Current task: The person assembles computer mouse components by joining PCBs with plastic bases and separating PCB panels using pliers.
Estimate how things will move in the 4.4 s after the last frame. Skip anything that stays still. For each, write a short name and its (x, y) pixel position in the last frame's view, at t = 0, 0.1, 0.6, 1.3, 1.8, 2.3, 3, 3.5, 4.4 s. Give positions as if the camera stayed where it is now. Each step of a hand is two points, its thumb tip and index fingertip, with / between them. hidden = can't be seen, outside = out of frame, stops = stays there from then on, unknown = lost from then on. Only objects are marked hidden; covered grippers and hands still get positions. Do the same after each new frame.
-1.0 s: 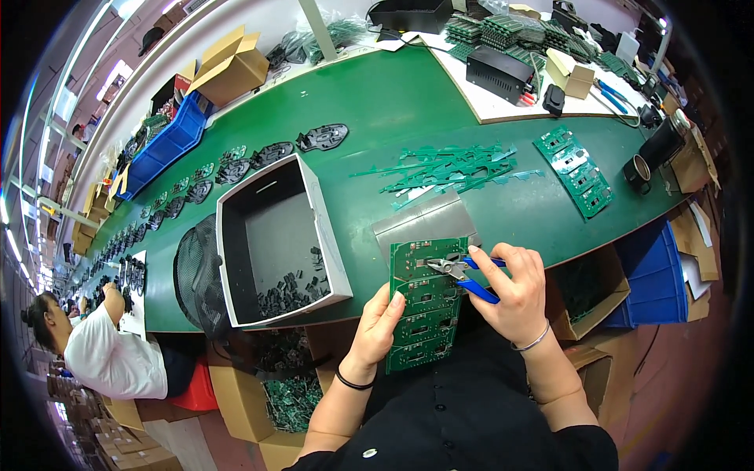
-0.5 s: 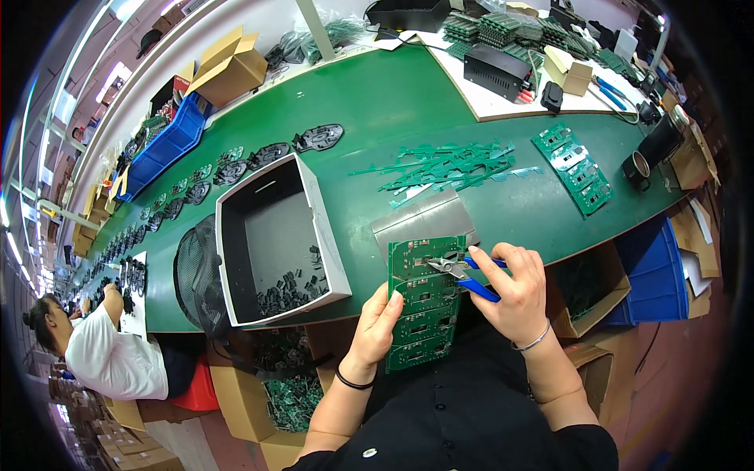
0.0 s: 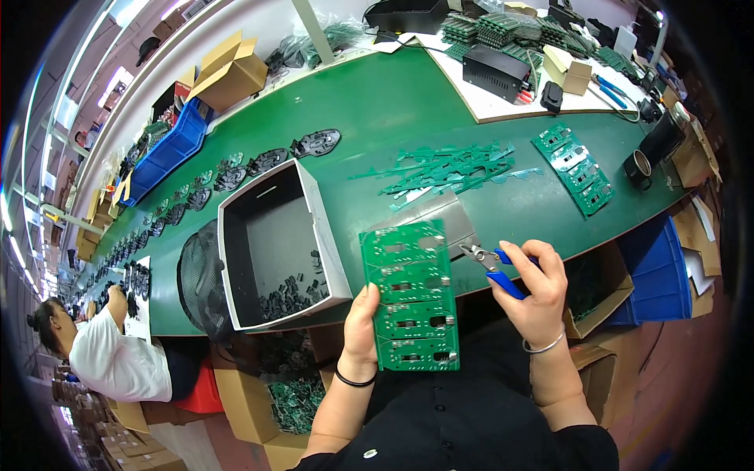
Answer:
green PCB panel: (412, 297) (401, 294) (405, 289) (417, 282) (415, 283) (413, 283) (405, 280) (410, 265) (407, 265)
blue-handled cutting pliers: (494, 265) (486, 270) (470, 276) (456, 279) (455, 281) (466, 272) (472, 270) (456, 296) (453, 296)
left hand: (373, 286)/(403, 274) (367, 277)/(406, 263) (366, 272)/(410, 253) (387, 279)/(403, 262) (385, 279)/(402, 264) (380, 277)/(400, 261) (366, 263)/(408, 245) (373, 258)/(397, 246) (373, 259)/(391, 244)
right hand: (501, 279)/(509, 246) (500, 284)/(504, 250) (482, 293)/(485, 259) (474, 293)/(470, 253) (474, 295)/(468, 256) (481, 287)/(480, 249) (484, 286)/(485, 253) (475, 308)/(469, 269) (474, 310)/(464, 271)

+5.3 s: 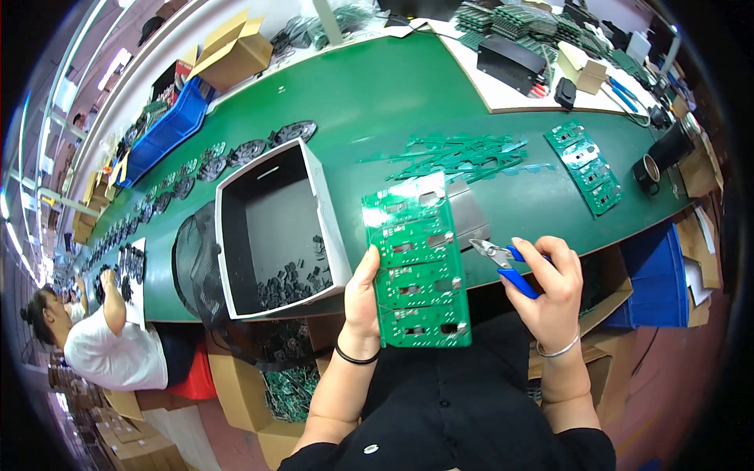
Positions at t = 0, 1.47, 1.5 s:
green PCB panel: (417, 261) (408, 244) (409, 244)
blue-handled cutting pliers: (505, 260) (464, 307) (464, 307)
left hand: (374, 245)/(414, 233) (370, 229)/(394, 218) (370, 229)/(394, 218)
right hand: (514, 277)/(522, 243) (488, 317)/(477, 280) (488, 317)/(477, 279)

